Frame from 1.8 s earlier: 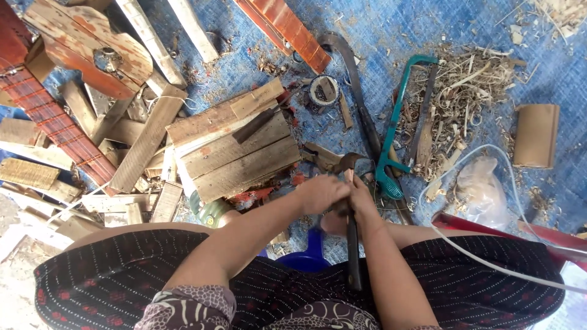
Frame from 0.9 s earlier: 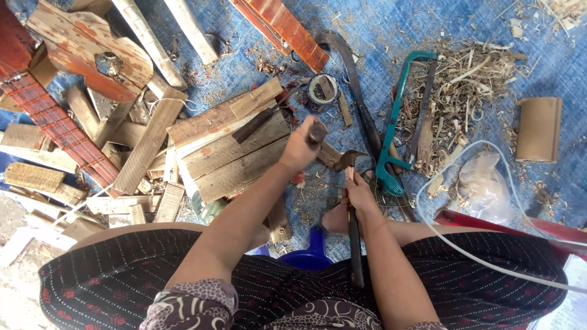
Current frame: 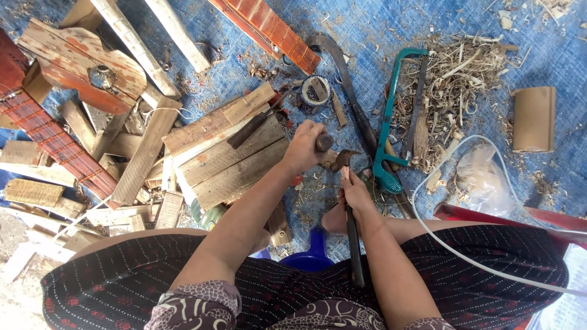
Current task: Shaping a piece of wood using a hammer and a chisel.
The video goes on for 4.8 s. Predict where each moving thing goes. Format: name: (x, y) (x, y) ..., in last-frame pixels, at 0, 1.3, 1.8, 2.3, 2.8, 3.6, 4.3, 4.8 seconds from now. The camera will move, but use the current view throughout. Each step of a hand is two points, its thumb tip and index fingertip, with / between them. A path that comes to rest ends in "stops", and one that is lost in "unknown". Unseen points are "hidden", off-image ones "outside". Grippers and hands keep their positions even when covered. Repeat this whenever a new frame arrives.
claw hammer with black handle: (351, 214) (352, 207) (354, 215) (367, 199) (342, 208) stops
chisel with round wooden handle: (323, 143) (321, 140) (320, 139) (313, 128) (313, 132) (315, 137) (325, 146) (323, 141)
left hand: (329, 152)/(327, 137) (324, 152)/(329, 137) (327, 153)/(331, 140) (322, 135)/(315, 121) (321, 139)/(314, 122) (323, 146)/(318, 129) (330, 156)/(329, 140) (329, 151)/(327, 132)
right hand: (342, 178)/(349, 174) (348, 169)/(353, 160) (347, 186)/(348, 164) (367, 161)/(374, 144) (335, 174)/(342, 170) stops

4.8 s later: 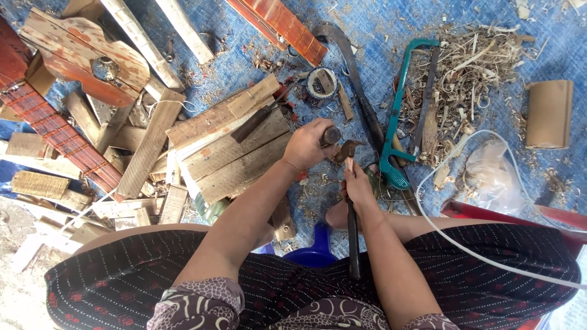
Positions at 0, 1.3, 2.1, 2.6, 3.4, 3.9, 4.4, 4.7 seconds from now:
claw hammer with black handle: (351, 204) (351, 205) (359, 204) (354, 205) (355, 204) (385, 223) (391, 240) (386, 226)
chisel with round wooden handle: (330, 137) (323, 133) (328, 130) (338, 144) (338, 149) (340, 162) (344, 162) (345, 161)
small notched wood piece: (333, 154) (333, 154) (333, 154) (325, 139) (318, 139) stops
left hand: (336, 147)/(334, 127) (336, 140)/(325, 125) (343, 140)/(331, 125) (348, 156)/(343, 134) (342, 157)/(342, 140) (338, 170)/(342, 158) (340, 171)/(344, 161) (342, 173)/(344, 164)
right hand: (346, 170)/(353, 165) (346, 170)/(352, 165) (359, 170)/(365, 166) (350, 172)/(356, 168) (351, 171)/(357, 167) (379, 180)/(376, 159) (381, 211)/(385, 197) (373, 237)/(382, 205)

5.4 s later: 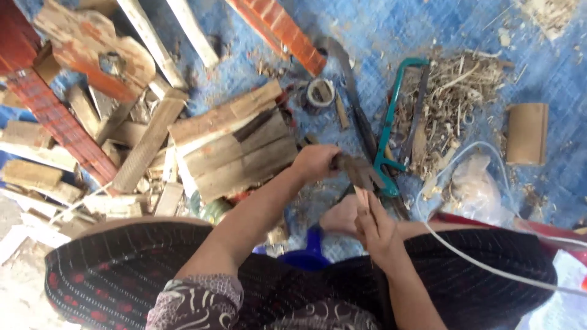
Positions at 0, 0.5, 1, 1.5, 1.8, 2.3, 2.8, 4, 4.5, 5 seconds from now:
claw hammer with black handle: (373, 243) (360, 221) (337, 207) (337, 207) (338, 207) (339, 206) (388, 204) (341, 212) stops
chisel with round wooden handle: (337, 162) (320, 152) (304, 144) (297, 127) (310, 136) (321, 148) (332, 149) (320, 153) (294, 145) (313, 141)
small notched wood piece: (311, 143) (325, 138) (328, 143) (334, 141) (334, 141) (334, 141) (334, 141) (327, 158) stops
left hand: (338, 172)/(338, 162) (320, 166)/(332, 151) (306, 152)/(321, 143) (309, 142)/(310, 125) (319, 148)/(322, 133) (325, 154)/(330, 143) (331, 160)/(334, 150) (317, 166)/(332, 155) (300, 162)/(310, 147) (318, 151)/(323, 136)
right hand: (365, 208)/(368, 195) (353, 178)/(355, 168) (336, 170)/(340, 168) (336, 171)/(339, 168) (336, 170)/(339, 168) (336, 169)/(340, 167) (379, 208)/(367, 200) (335, 172)/(338, 173) stops

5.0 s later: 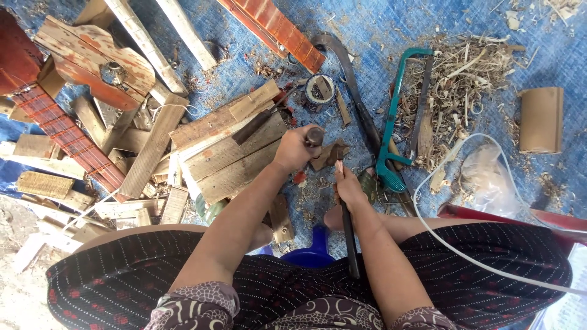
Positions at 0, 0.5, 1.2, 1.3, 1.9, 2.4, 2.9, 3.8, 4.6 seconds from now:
claw hammer with black handle: (345, 207) (345, 207) (346, 207) (345, 207) (361, 202) (363, 219) (360, 217) (346, 195) (346, 192)
chisel with round wooden handle: (314, 138) (321, 144) (316, 142) (317, 144) (317, 143) (328, 147) (324, 145) (301, 133) (305, 146)
left hand: (319, 148)/(324, 132) (324, 153)/(327, 139) (322, 151)/(322, 138) (322, 151)/(322, 138) (321, 154)/(318, 143) (332, 158)/(324, 147) (331, 158)/(325, 146) (311, 143)/(307, 136) (315, 156)/(314, 142)
right hand: (339, 170)/(343, 169) (338, 169)/(342, 167) (339, 170)/(342, 167) (339, 170)/(343, 167) (355, 168)/(356, 149) (348, 182)/(349, 167) (351, 184)/(350, 163) (343, 157)/(347, 152) (343, 158)/(347, 153)

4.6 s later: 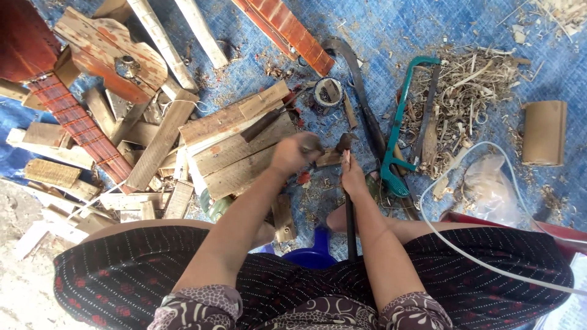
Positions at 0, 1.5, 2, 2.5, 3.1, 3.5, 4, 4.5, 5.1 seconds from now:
claw hammer with black handle: (349, 194) (348, 197) (352, 197) (402, 197) (384, 220) (354, 203) (351, 204) (387, 187) (394, 202)
chisel with round wooden handle: (311, 146) (320, 140) (322, 141) (329, 145) (334, 143) (330, 144) (300, 124) (325, 138) (333, 145)
small notched wood piece: (328, 159) (328, 159) (328, 159) (328, 159) (345, 143) (336, 151) (328, 154) stops
left hand: (321, 157)/(320, 142) (330, 149)/(324, 139) (330, 149)/(324, 143) (331, 156)/(334, 142) (338, 155)/(334, 141) (335, 154)/(332, 142) (311, 135)/(304, 139) (329, 149)/(325, 140) (336, 156)/(329, 147)
right hand: (347, 160)/(351, 156) (346, 160)/(350, 156) (347, 158)/(351, 155) (390, 214)/(377, 211) (380, 177)/(381, 160) (344, 164)/(346, 159) (344, 168)/(348, 160) (372, 192)/(354, 184) (369, 210)/(376, 200)

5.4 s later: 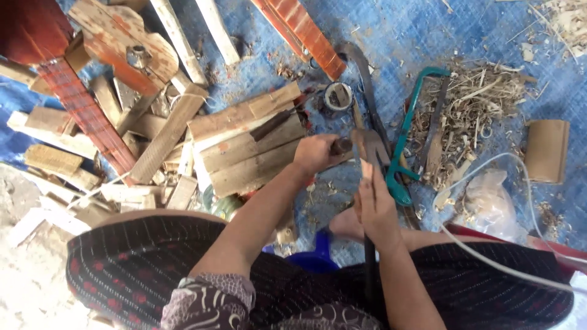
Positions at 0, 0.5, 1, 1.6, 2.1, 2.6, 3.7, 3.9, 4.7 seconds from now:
claw hammer with black handle: (369, 215) (370, 209) (350, 211) (348, 209) (351, 206) (348, 201) (413, 212) (368, 224) (366, 211)
chisel with round wooden handle: (341, 146) (340, 148) (343, 155) (317, 143) (326, 155) (311, 148) (345, 153) (339, 154) (338, 147)
left hand: (342, 161)/(335, 152) (342, 160)/(334, 152) (346, 164)/(343, 154) (327, 153)/(323, 147) (336, 159)/(331, 151) (322, 152)/(318, 148) (347, 164)/(341, 155) (344, 159)/(339, 151) (342, 157)/(339, 147)
right hand: (369, 185)/(356, 185) (368, 180)/(375, 165) (345, 172)/(352, 173) (348, 171)/(352, 170) (345, 165)/(352, 161) (349, 164)/(353, 163) (400, 211)/(379, 233) (369, 181)/(363, 164) (370, 171)/(370, 160)

